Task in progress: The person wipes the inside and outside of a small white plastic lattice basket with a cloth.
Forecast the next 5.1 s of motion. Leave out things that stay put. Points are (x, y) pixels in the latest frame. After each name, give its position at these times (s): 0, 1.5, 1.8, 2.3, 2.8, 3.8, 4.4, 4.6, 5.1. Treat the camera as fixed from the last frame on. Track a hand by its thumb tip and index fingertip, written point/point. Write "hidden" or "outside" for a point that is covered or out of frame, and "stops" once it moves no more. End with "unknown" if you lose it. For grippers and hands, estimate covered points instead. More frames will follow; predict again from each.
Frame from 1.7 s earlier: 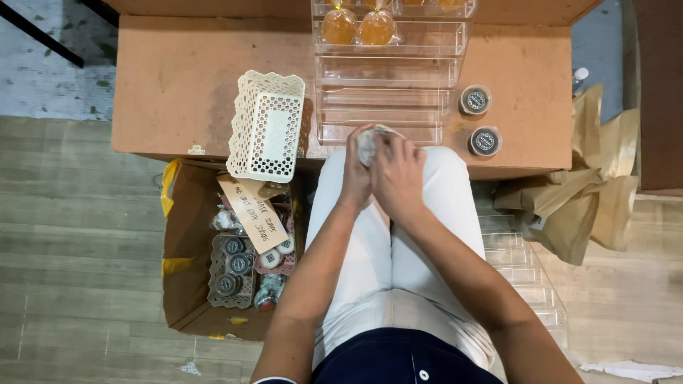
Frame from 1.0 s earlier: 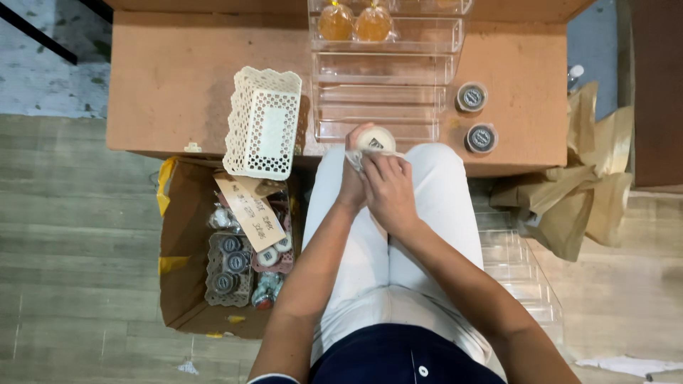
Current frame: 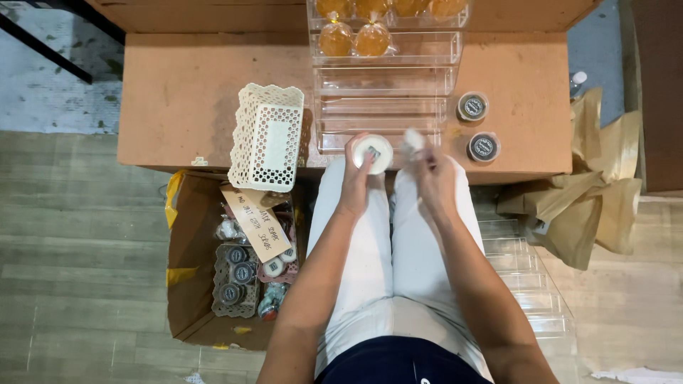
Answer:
small white round tub with black label: (372, 154) (396, 161) (407, 151) (397, 161) (403, 161) (408, 162) (391, 174) (389, 178) (392, 172)
small white cloth: (414, 144) (387, 146) (390, 148) (389, 150) (391, 156) (390, 152) (380, 187) (378, 161) (379, 153)
left hand: (372, 152)/(367, 135) (383, 157)/(389, 144) (396, 165)/(392, 143) (387, 157)/(393, 136) (389, 158)/(394, 139) (395, 172)/(392, 157) (378, 155)/(408, 165) (376, 153)/(393, 152) (382, 155)/(389, 163)
right hand: (413, 161)/(413, 159) (395, 162)/(396, 153) (407, 152)/(413, 139) (399, 156)/(403, 146) (413, 145)/(406, 149) (419, 145)/(412, 152) (394, 155)/(391, 157) (385, 159)/(389, 153) (399, 152)/(389, 161)

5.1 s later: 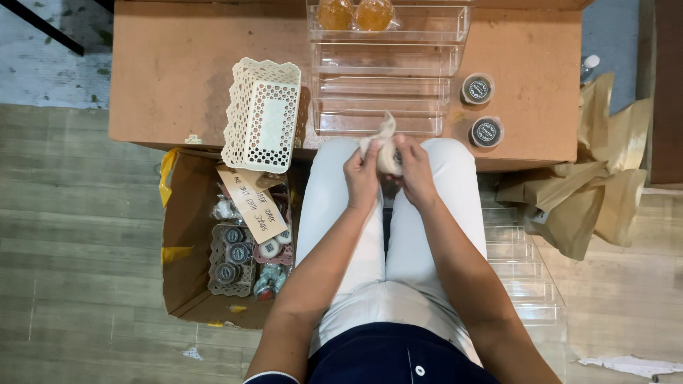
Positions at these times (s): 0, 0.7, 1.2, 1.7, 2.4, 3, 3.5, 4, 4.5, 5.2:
small white round tub with black label: (392, 157) (400, 140) (398, 133) (396, 137) (400, 202) (448, 203) (500, 214) (490, 210) (486, 211) (393, 211)
small white cloth: (378, 137) (388, 125) (376, 127) (376, 127) (389, 170) (412, 196) (424, 241) (421, 241) (417, 241) (368, 219)
left hand: (381, 138)/(388, 147) (396, 148)/(386, 116) (381, 139)/(385, 124) (413, 162)/(390, 120) (424, 237)/(401, 171) (416, 269)/(417, 185) (427, 255)/(442, 228) (423, 254)/(440, 230) (420, 252)/(435, 230) (371, 199)/(402, 206)
right hand: (399, 136)/(389, 145) (419, 133)/(411, 125) (405, 131)/(410, 125) (401, 140)/(412, 127) (404, 246)/(436, 211) (489, 200)/(460, 173) (466, 197)/(434, 212) (466, 187)/(431, 212) (466, 192)/(430, 210) (392, 199)/(382, 186)

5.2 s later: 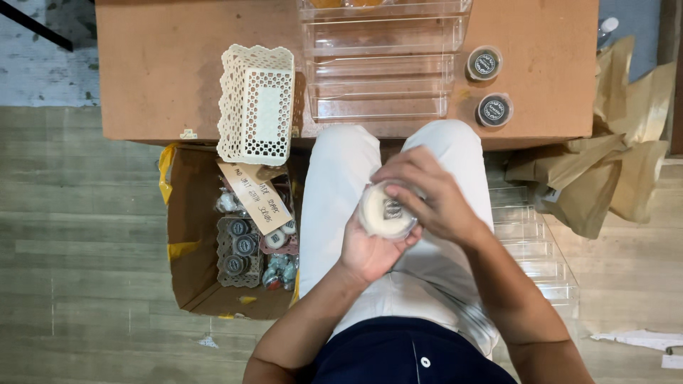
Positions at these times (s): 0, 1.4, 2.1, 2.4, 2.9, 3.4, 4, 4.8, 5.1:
small white round tub with black label: (387, 210) (492, 104) outside stops
small white cloth: (365, 213) (380, 177) (401, 175) (399, 179) (379, 111) (403, 90) (387, 168) (371, 194) (413, 184)
white plastic lattice basket: (258, 106) (258, 106) (258, 106) (258, 106) (364, 142) (432, 156) (497, 239) (493, 264) (504, 287)
left hand: (368, 193)/(400, 199) (373, 151)/(382, 146) (394, 170)/(389, 159) (355, 175)/(324, 149) (345, 171)/(315, 163) (380, 194)/(338, 159) (380, 217)/(348, 154) (353, 215)/(327, 152) (360, 215)/(337, 151)
right hand: (387, 197)/(376, 183) (523, 95)/(526, 86) (404, 164)/(401, 174) (411, 194)/(401, 175) (378, 114)/(370, 114) (403, 102)/(399, 97) (399, 179)/(379, 174) (379, 218)/(375, 212) (408, 215)/(410, 205)

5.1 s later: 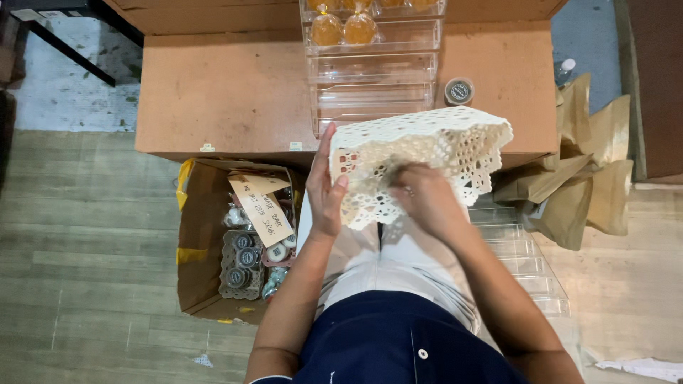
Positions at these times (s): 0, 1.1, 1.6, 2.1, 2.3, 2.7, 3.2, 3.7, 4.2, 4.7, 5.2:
small white cloth: (394, 175) (354, 185) (358, 153) (442, 106) (374, 150) (415, 137) (376, 152) (371, 145) (431, 155) (376, 128) (383, 165)
white plastic lattice basket: (416, 163) (410, 159) (415, 145) (415, 175) (429, 181) (408, 166) (418, 172) (414, 177) (412, 159) (419, 155) (406, 160)
left hand: (344, 184)/(327, 132) (338, 179)/(320, 131) (366, 178)/(335, 138) (371, 181)/(344, 144) (383, 174)/(358, 138) (352, 163)/(332, 127) (350, 169)/(332, 127) (370, 172)/(353, 117) (362, 162)/(342, 97) (361, 163)/(338, 108) (357, 165)/(334, 106)
right hand: (390, 200)/(392, 194) (354, 199)/(345, 196) (349, 165)/(344, 155) (438, 126)/(450, 125) (380, 164)/(367, 158) (416, 155)/(410, 154) (380, 185)/(369, 183) (376, 165)/(381, 165) (427, 185)/(427, 185) (377, 154)/(368, 149) (394, 190)/(386, 188)

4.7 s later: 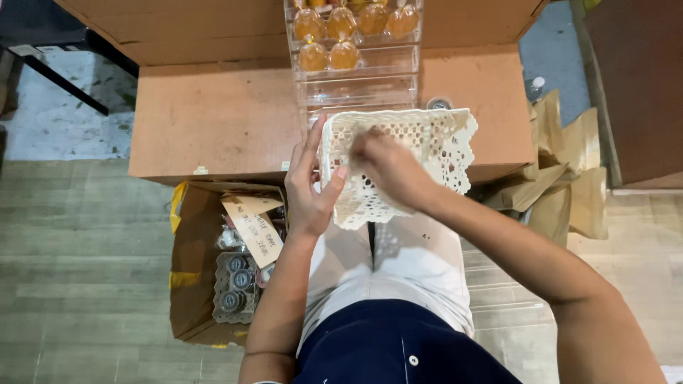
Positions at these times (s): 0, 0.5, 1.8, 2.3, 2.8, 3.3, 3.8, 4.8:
small white cloth: (357, 144) (367, 178) (357, 198) (343, 207) (412, 164) (373, 180) (371, 175) (364, 159)
white plastic lattice basket: (395, 164) (384, 169) (386, 150) (382, 153) (362, 155) (364, 164) (366, 138) (377, 140)
left hand: (344, 175)/(320, 126) (340, 177)/(316, 125) (347, 182)/(312, 126) (336, 178)/(302, 124) (318, 174)/(289, 120) (322, 184)/(280, 125) (303, 159)/(280, 125) (348, 205)/(336, 201)
right hand: (360, 168)/(352, 164) (379, 202)/(371, 200) (382, 215)/(366, 220) (373, 214)/(348, 215) (421, 187)/(411, 185) (387, 193)/(372, 182) (352, 210)/(345, 207) (373, 209)/(354, 191)

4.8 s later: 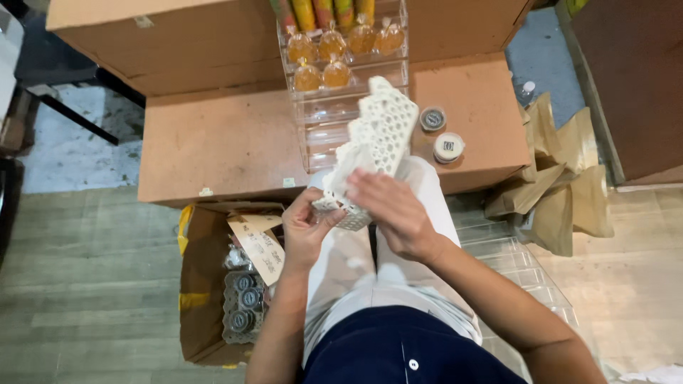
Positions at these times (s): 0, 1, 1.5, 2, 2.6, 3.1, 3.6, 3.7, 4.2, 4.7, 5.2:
small white cloth: (356, 171) (390, 112) (389, 96) (380, 103) (365, 114) (345, 145) (342, 143) (363, 114) (364, 130) (347, 149) (339, 105)
white plastic lattice basket: (370, 153) (361, 162) (371, 177) (371, 192) (354, 179) (355, 164) (347, 167) (353, 178) (367, 195) (365, 186) (364, 186)
left hand: (346, 216)/(335, 213) (342, 229)/(328, 228) (361, 245)/(344, 241) (376, 232)/(390, 175) (374, 174)/(372, 150) (351, 209)/(348, 203) (361, 227)/(355, 225) (375, 232)/(364, 231) (371, 168)/(372, 162) (372, 243)/(379, 214) (371, 261)/(382, 241)
right hand: (369, 218)/(349, 201) (383, 158)/(375, 123) (396, 132)/(387, 102) (403, 135)/(395, 130) (378, 159)/(372, 131) (343, 213)/(327, 170) (355, 205)/(344, 159) (375, 159)/(362, 121) (391, 146)/(371, 136) (376, 174)/(347, 155) (364, 140)/(341, 115)

